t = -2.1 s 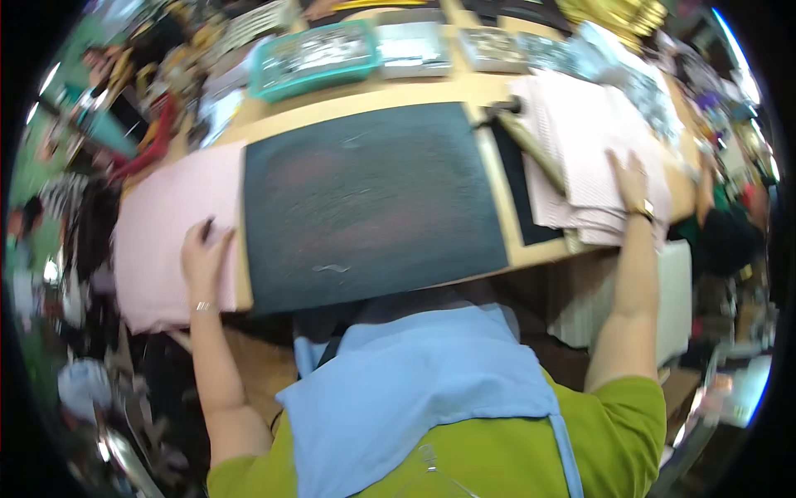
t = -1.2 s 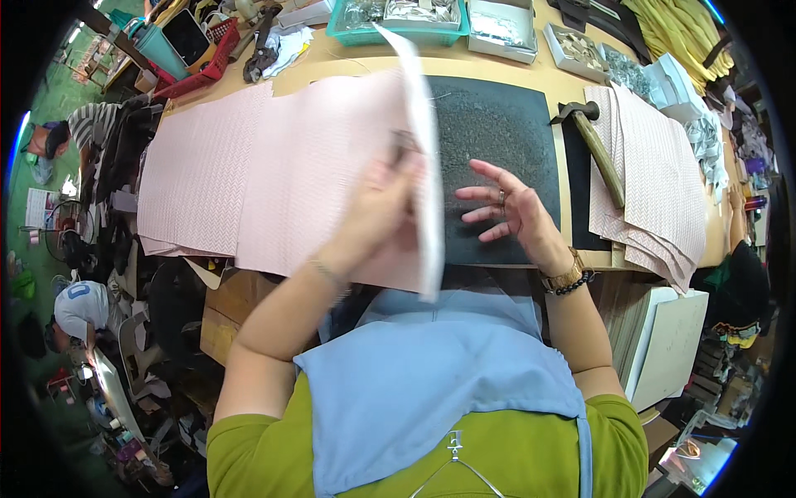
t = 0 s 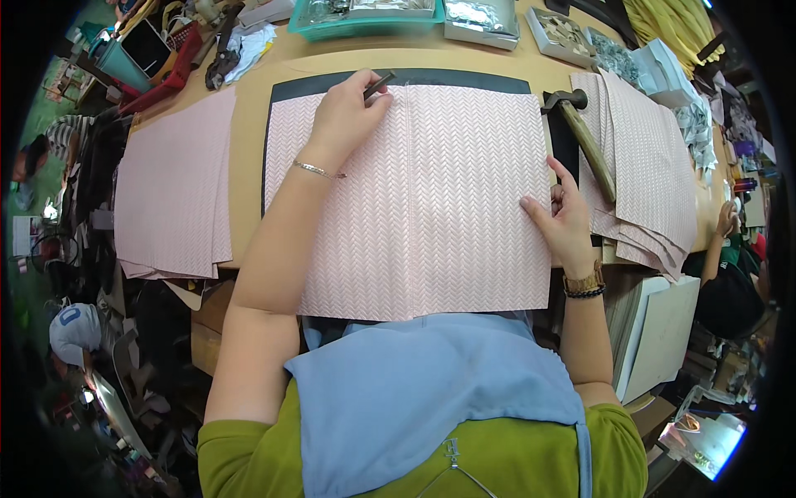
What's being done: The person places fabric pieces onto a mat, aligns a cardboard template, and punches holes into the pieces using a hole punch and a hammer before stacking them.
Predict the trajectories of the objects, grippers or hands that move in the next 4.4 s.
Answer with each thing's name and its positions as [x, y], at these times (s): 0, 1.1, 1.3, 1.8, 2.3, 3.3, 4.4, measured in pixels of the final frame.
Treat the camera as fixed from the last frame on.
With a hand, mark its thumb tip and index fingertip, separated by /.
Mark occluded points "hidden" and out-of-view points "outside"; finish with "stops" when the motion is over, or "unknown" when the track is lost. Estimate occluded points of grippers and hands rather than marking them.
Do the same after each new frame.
metal hole punch: [378, 85] [397, 78] [399, 79] [402, 80] [408, 79] [379, 70] [183, 179]
wooden-handled hammer: [585, 141] [585, 141] [585, 141] [585, 141] [581, 131] [571, 100] hidden
pink woven fabric piece: [410, 199] [410, 195] [411, 194] [410, 197] [408, 195] [408, 195] [637, 160]
left hand: [390, 97]/[377, 91] [403, 85]/[398, 66] [405, 87]/[400, 68] [408, 87]/[403, 69] [412, 88]/[408, 72] [382, 67]/[380, 67] [195, 172]/[184, 173]
right hand: [525, 202]/[548, 161] [526, 205]/[548, 164] [526, 205]/[548, 163] [526, 204]/[548, 163] [590, 160]/[604, 141] [567, 144]/[575, 123] [720, 181]/[727, 166]

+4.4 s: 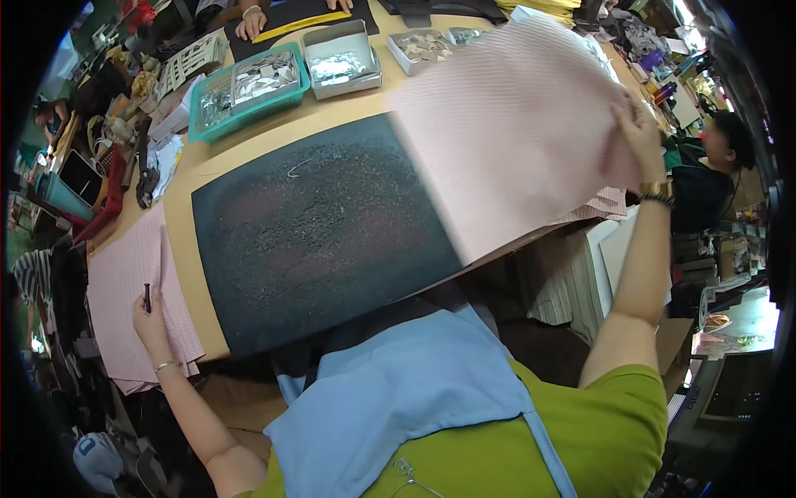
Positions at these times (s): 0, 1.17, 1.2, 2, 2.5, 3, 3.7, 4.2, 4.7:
metal hole punch: [147, 298] [205, 269] [207, 269] [270, 176] [273, 178] [256, 159] [277, 163] [281, 162] [289, 161]
pink woven fabric piece: [516, 131] [542, 131] stops
pink woven fabric piece: [131, 299] [327, 256] stops
left hand: [155, 289]/[146, 292] [226, 264]/[213, 265] [225, 267]/[213, 270] [284, 185]/[276, 184] [285, 185]/[277, 184] [255, 162]/[255, 146] [281, 168]/[274, 151] [283, 169]/[278, 153] [290, 170]/[286, 154]
right hand: [613, 101]/[616, 84] [443, 217]/[444, 182] [443, 218]/[444, 183] [435, 227]/[437, 195] [315, 223]/[305, 181] [316, 216]/[311, 180] [316, 215]/[311, 179] [316, 216]/[312, 179] [462, 154]/[466, 129]

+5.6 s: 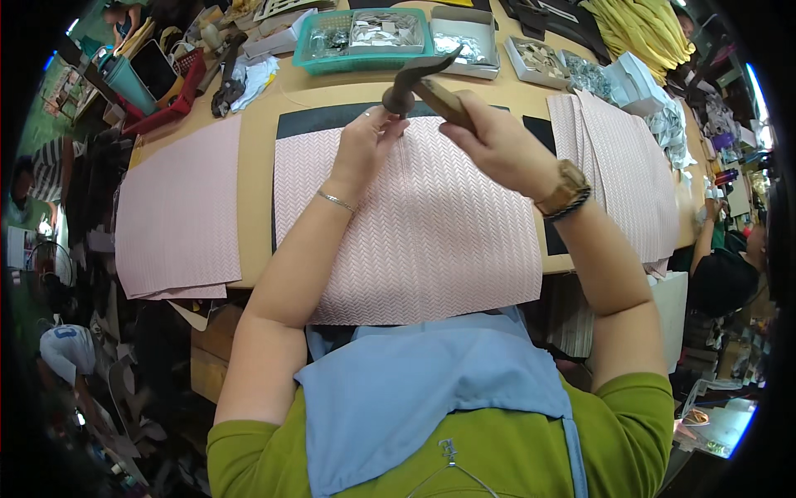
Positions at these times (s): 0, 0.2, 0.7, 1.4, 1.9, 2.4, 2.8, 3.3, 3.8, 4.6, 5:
metal hole punch: [402, 121] [386, 105] [273, 102] [196, 202] [431, 183] [343, 102] [351, 106] [378, 114] [385, 117] [396, 114] [402, 111]
wooden-handled hammer: [444, 105] [532, 111] [553, 159] [553, 159] [553, 159] [553, 159] [553, 159] [553, 159] [553, 159] [560, 161] [549, 102]
pink woven fabric piece: [408, 220] [408, 220] [403, 218] [622, 165] stops
pink woven fabric piece: [179, 209] [179, 209] [179, 209] [165, 204] [365, 216] [404, 222] stops
left hand: [403, 123]/[401, 109] [389, 107]/[386, 104] [296, 94]/[290, 91] [210, 197]/[201, 196] [449, 194]/[450, 182] [348, 96]/[354, 84] [356, 106]/[351, 94] [381, 117]/[376, 103] [387, 122]/[384, 106] [397, 122]/[395, 107] [399, 122]/[399, 107]
right hand: [446, 130]/[449, 112] [525, 128]/[531, 104] [493, 209]/[515, 176] [696, 169]/[702, 155] [527, 179]/[489, 180] [517, 214]/[526, 177] [485, 217]/[493, 186] [486, 218]/[492, 187] [485, 217]/[491, 188] [564, 178]/[581, 173] [549, 125]/[550, 122]

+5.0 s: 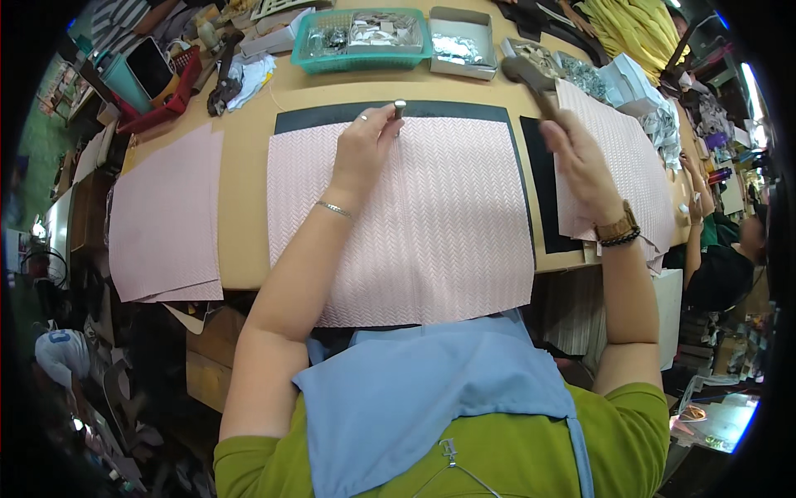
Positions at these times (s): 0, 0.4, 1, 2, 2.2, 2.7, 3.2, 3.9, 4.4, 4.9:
metal hole punch: [399, 112] [401, 112] [292, 104] [343, 168] [475, 186] [351, 133] [362, 109] [369, 117] stops
wooden-handled hammer: [545, 102] [483, 79] [549, 147] [556, 160] stops
pink woven fabric piece: [164, 218] [164, 218] [164, 218] [296, 219] [382, 220] [402, 226] stops
left hand: [396, 123]/[396, 108] [398, 121]/[397, 107] [303, 105]/[305, 106] [360, 181]/[361, 170] [492, 192]/[490, 190] [373, 135]/[371, 134] [367, 119]/[371, 113] [380, 123]/[372, 120] [397, 144]/[377, 126] [388, 138]/[374, 124]
right hand: [545, 124]/[545, 122] [471, 109]/[467, 87] [541, 170]/[552, 150] [606, 161]/[611, 140] [536, 173]/[535, 156] [512, 198]/[520, 163] [512, 198]/[515, 176] [410, 185]/[414, 149] unknown

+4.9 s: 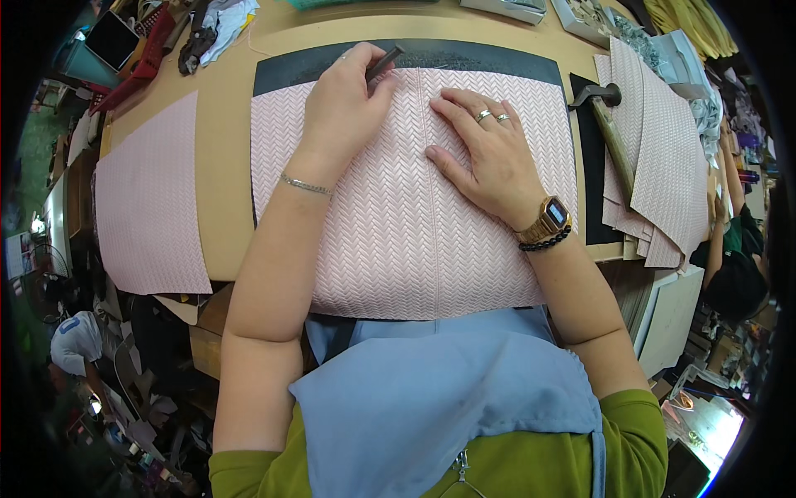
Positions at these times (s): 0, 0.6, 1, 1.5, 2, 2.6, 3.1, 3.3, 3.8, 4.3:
metal hole punch: [384, 62] [368, 52] [379, 60] [343, 51] [276, 29] [250, 149] [288, 195] [353, 257] [276, 199] outside
cardboard template: [673, 320] [673, 320] [673, 320] [673, 320] [670, 324] [689, 336] [737, 211] [615, 193] [592, 133] [607, 306]
left hand: [404, 87]/[384, 68] [391, 65]/[378, 55] [387, 70]/[380, 60] [367, 52]/[360, 51] [290, 19]/[289, 22] [278, 141]/[279, 131] [301, 196]/[324, 175] [323, 254]/[369, 200] [228, 187]/[276, 158] outside

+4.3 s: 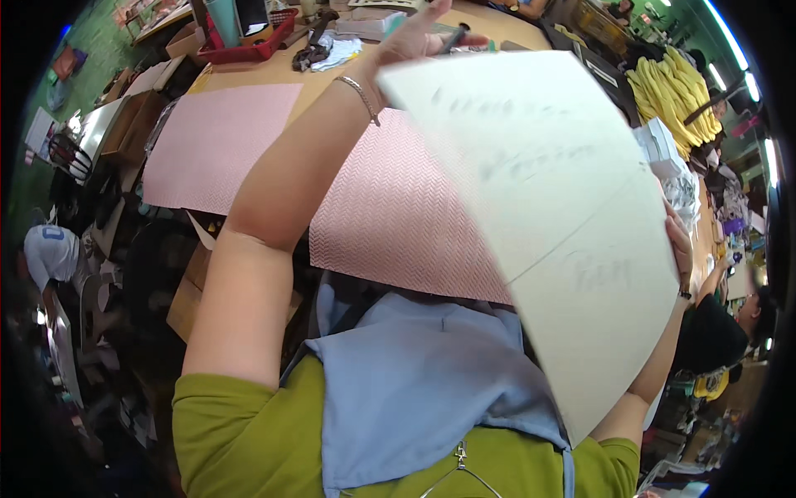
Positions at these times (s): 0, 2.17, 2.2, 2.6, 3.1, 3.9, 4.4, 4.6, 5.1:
metal hole punch: [454, 39] [330, 163] [330, 163] [333, 163] [340, 164] [341, 156] [424, 90] [452, 105] [456, 112]
cardboard template: [553, 212] [448, 197] [448, 198] [440, 195] [436, 195] [440, 201] stops
left hand: outside/[456, 28] [350, 169]/[337, 146] [350, 169]/[337, 145] [346, 166]/[332, 142] [352, 172]/[337, 149] [358, 173]/[340, 149] [425, 101]/[427, 100] [453, 104]/[454, 96] [457, 114]/[459, 105]
right hand: [674, 209]/[648, 187] [525, 188]/[548, 177] [525, 188]/[548, 177] [525, 188]/[549, 176] [529, 190]/[549, 174] [481, 185]/[495, 154] [470, 186]/[486, 149] stops

